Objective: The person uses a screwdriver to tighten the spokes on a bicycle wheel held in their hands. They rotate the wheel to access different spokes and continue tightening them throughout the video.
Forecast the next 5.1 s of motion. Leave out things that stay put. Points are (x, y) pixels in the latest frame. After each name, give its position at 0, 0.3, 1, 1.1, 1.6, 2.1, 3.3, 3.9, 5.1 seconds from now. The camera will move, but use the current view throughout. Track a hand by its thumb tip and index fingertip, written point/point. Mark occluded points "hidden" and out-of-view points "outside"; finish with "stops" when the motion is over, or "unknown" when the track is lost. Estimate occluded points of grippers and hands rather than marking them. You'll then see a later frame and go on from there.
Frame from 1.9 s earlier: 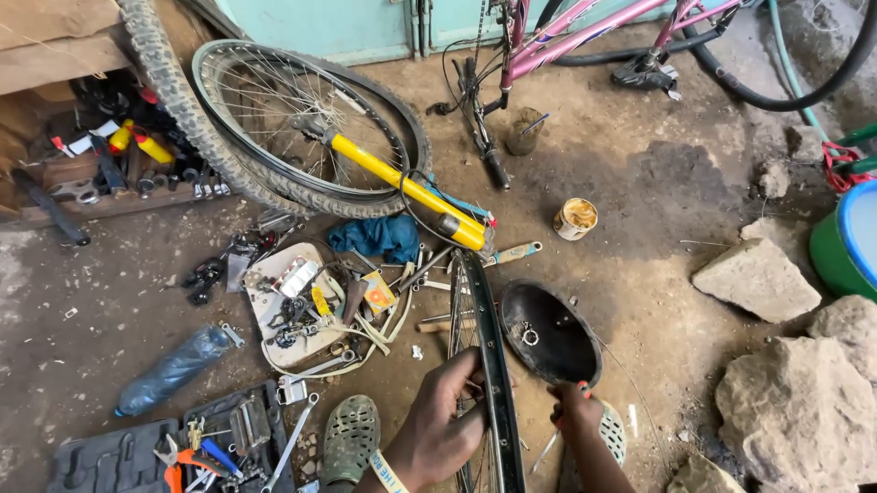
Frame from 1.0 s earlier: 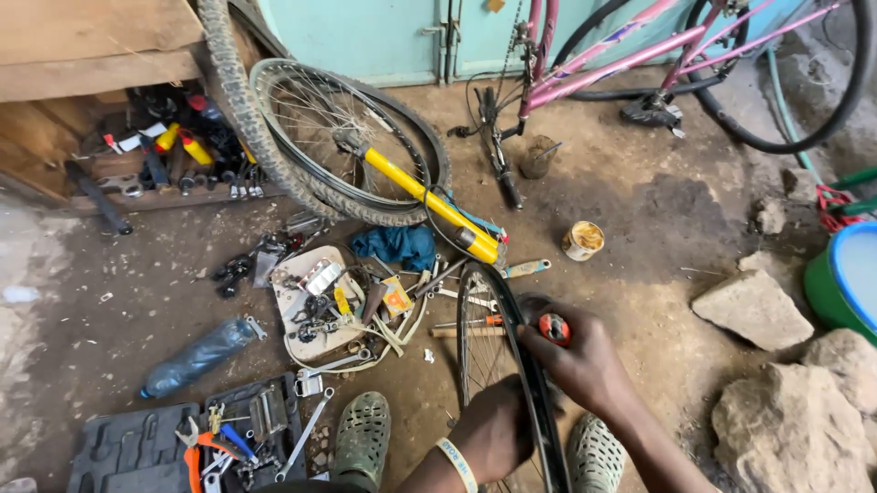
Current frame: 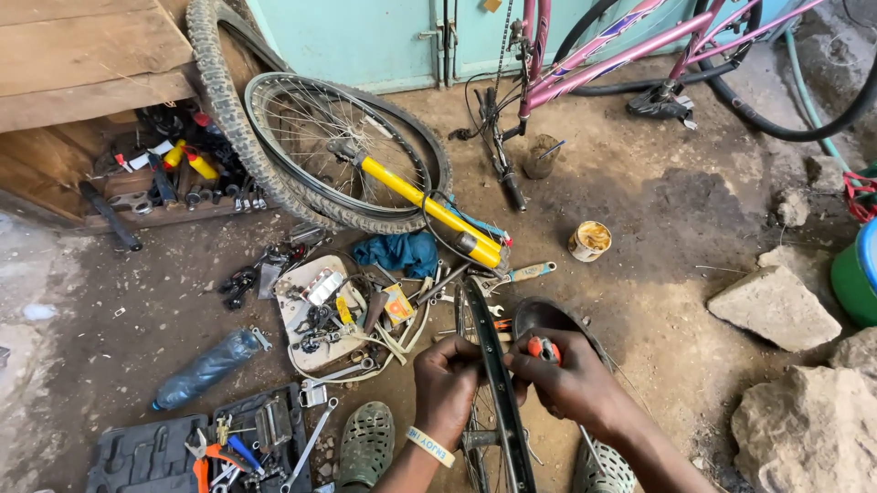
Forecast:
black bicycle wheel rim with spokes: (496, 386) (502, 382) (512, 379) (511, 375) (510, 361) (506, 362) (514, 365) (513, 367) (507, 369)
orange-handled screwdriver: (545, 353) (553, 348) (542, 337) (547, 338) (551, 341) (547, 345) (556, 341) (553, 342) (542, 383)
left hand: (502, 360)/(489, 365) (500, 359)/(505, 351) (511, 370)/(519, 374) (515, 376)/(519, 378) (494, 386)/(507, 379) (501, 389)/(501, 381) (517, 378)/(526, 374) (520, 375)/(522, 373) (520, 391)/(521, 381)
right hand: (504, 357)/(510, 372) (518, 355)/(525, 369) (512, 339)/(530, 357) (515, 344)/(532, 360) (518, 342)/(530, 357) (511, 348)/(526, 361) (519, 337)/(535, 354) (515, 338)/(532, 354) (526, 395)/(517, 383)

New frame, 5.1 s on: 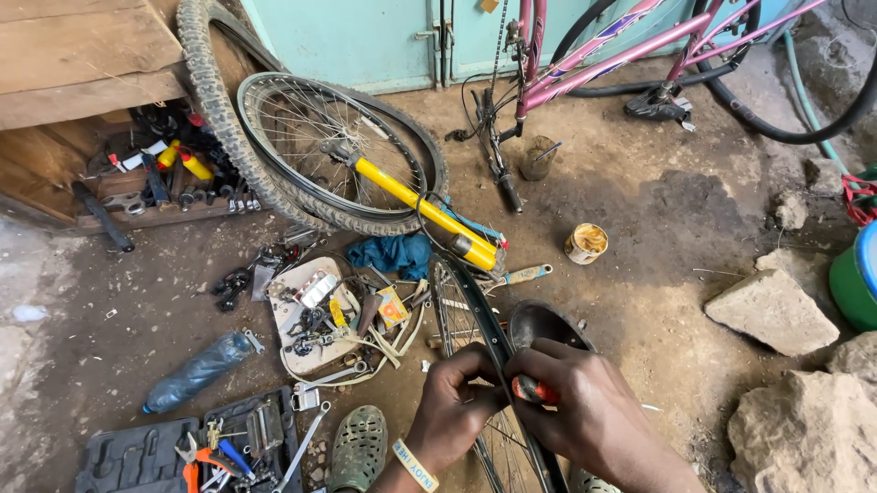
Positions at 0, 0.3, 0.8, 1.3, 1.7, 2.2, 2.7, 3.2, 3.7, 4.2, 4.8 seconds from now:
orange-handled screwdriver: (534, 390) (531, 392) (541, 386) (543, 386) (550, 378) (550, 373) (548, 373) (546, 369) (546, 402) (546, 402) (542, 377)
left hand: (513, 397)/(513, 387) (509, 396)/(497, 390) (510, 384)/(512, 385) (514, 401)/(507, 396) (516, 400)/(502, 397) (517, 400)/(518, 400) (516, 409)/(515, 399) (509, 404)/(500, 398) (513, 416)/(503, 409) (506, 411)/(511, 407) (494, 400)/(494, 398)
right hand: (518, 402)/(509, 390) (513, 399)/(506, 384) (519, 392)/(512, 381) (532, 406)/(502, 371) (525, 394)/(508, 367) (535, 393)/(528, 378) (529, 386)/(527, 384) (527, 383)/(524, 379) (525, 425)/(525, 410) (531, 417)/(523, 410) (518, 386)/(511, 377)

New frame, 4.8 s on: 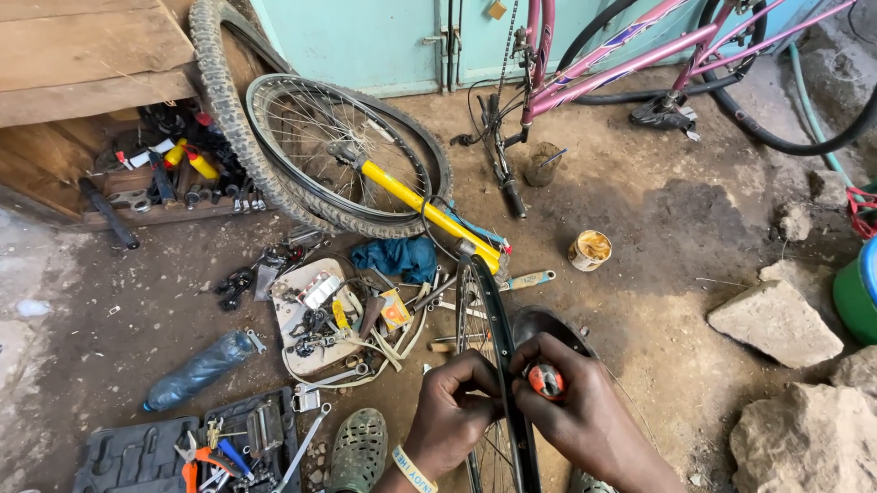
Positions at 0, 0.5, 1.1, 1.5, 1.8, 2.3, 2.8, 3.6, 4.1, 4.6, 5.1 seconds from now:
black bicycle wheel rim with spokes: (503, 374) (504, 374) (502, 375) (509, 376) (509, 370) (499, 360) (495, 372) (486, 370) (503, 388) (508, 379) (500, 380)
orange-handled screwdriver: (547, 382) (556, 374) (553, 374) (545, 400) (537, 402) (540, 390) (601, 316) (601, 395) (550, 365) (557, 362) (562, 379)
left hand: (497, 404)/(498, 403) (491, 403)/(509, 398) (504, 398)/(507, 399) (509, 406)/(506, 400) (503, 409)/(501, 404) (504, 397)/(500, 408) (499, 411)/(530, 391) (505, 390)/(499, 384) (514, 391)/(517, 359) (496, 363)/(495, 339) (505, 373)/(500, 373)
right hand: (522, 391)/(516, 382) (520, 382)/(518, 376) (520, 383)/(518, 379) (525, 417)/(516, 398) (519, 414)/(521, 404) (510, 387)/(519, 383) (565, 327)/(572, 322) (580, 393)/(582, 391) (511, 357)/(508, 346) (532, 332)/(523, 358) (514, 368)/(523, 372)

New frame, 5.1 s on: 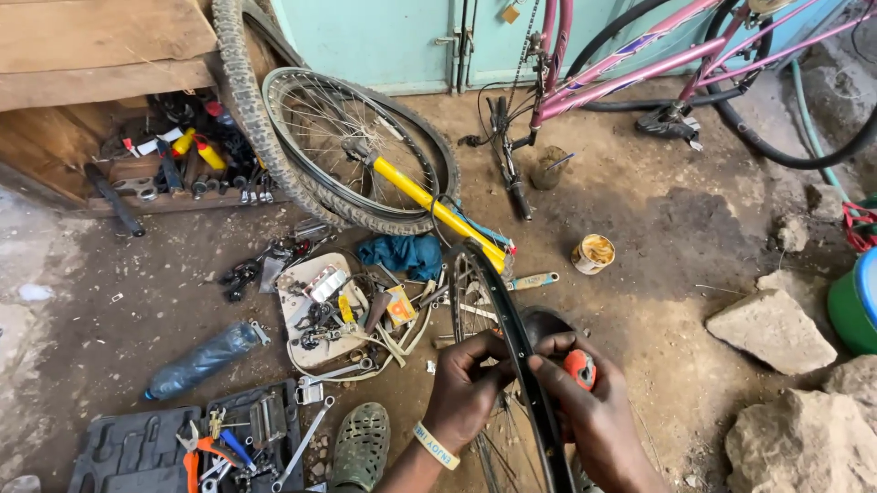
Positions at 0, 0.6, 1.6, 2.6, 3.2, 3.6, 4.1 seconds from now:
orange-handled screwdriver: (580, 370) (569, 369) (578, 376) (576, 377) (578, 377) (573, 376) (569, 350)
left hand: (522, 363)/(518, 363) (533, 370)/(519, 371) (528, 385)/(538, 374) (526, 383)/(530, 381) (531, 386)/(541, 381) (522, 389)/(521, 384) (527, 374)/(514, 374)
right hand: (533, 359)/(541, 363) (528, 359)/(546, 366) (547, 331)/(549, 343) (547, 333)/(552, 342) (550, 331)/(554, 343) (540, 333)/(544, 342) (532, 343)/(546, 329)

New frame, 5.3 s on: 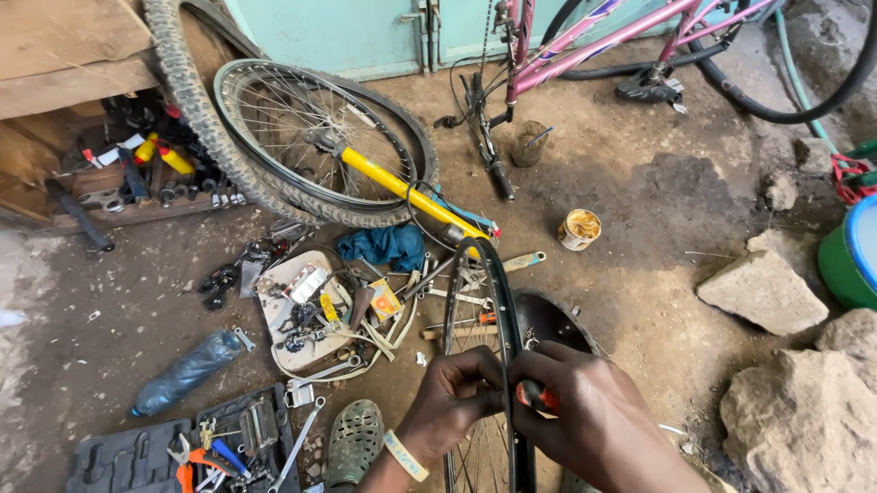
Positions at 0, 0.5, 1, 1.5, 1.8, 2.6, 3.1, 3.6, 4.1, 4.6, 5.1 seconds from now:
black bicycle wheel rim with spokes: (502, 367) (496, 365) (465, 363) (487, 364) (495, 362) (508, 390) (482, 367) (484, 371) stops
orange-handled screwdriver: (539, 397) (530, 387) (537, 372) (575, 375) (574, 400) (549, 340) (528, 334) (531, 341) (540, 334) (534, 338) (534, 368)
left hand: (517, 400)/(507, 393) (504, 394)/(499, 379) (477, 351)/(452, 311) (486, 353)/(484, 360) (495, 370)/(513, 368) (510, 375)/(506, 376) (469, 346)/(461, 349) (470, 370)/(463, 375) (492, 363)/(494, 362) (500, 387)/(493, 372) (492, 374)/(490, 373)
right hand: (522, 407)/(510, 390) (502, 391)/(503, 378) (502, 364)/(503, 369) (553, 366)/(554, 377) (551, 392)/(550, 401) (503, 333)/(502, 332) (485, 324)/(494, 338) (489, 330)/(497, 347) (500, 326)/(507, 338) (491, 334)/(517, 359) (495, 326)/(511, 353)

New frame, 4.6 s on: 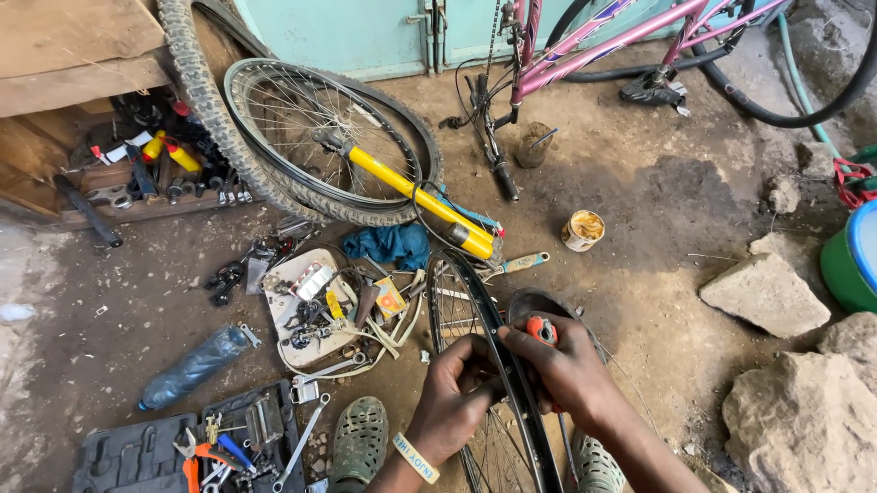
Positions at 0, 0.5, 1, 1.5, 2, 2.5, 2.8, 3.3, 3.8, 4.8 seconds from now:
orange-handled screwdriver: (543, 334) (543, 363) (538, 366) (536, 367) (534, 367) (532, 369) (530, 369) (534, 368) (525, 387) (604, 346)
left hand: (509, 381)/(502, 367) (501, 368)/(499, 368) (498, 369)/(497, 365) (491, 374)/(499, 367) (492, 369)/(496, 365) (489, 376)/(495, 366) (483, 377)/(479, 375) (489, 375)/(487, 374) (505, 385)/(498, 381) (495, 389)/(502, 383)
right hand: (501, 329)/(526, 354) (505, 322)/(520, 348) (502, 319)/(515, 349) (499, 322)/(515, 350) (500, 320)/(515, 352) (496, 322)/(511, 351) (494, 323)/(511, 351) (494, 327)/(506, 346) (511, 391)/(519, 395) (538, 345)/(561, 308)

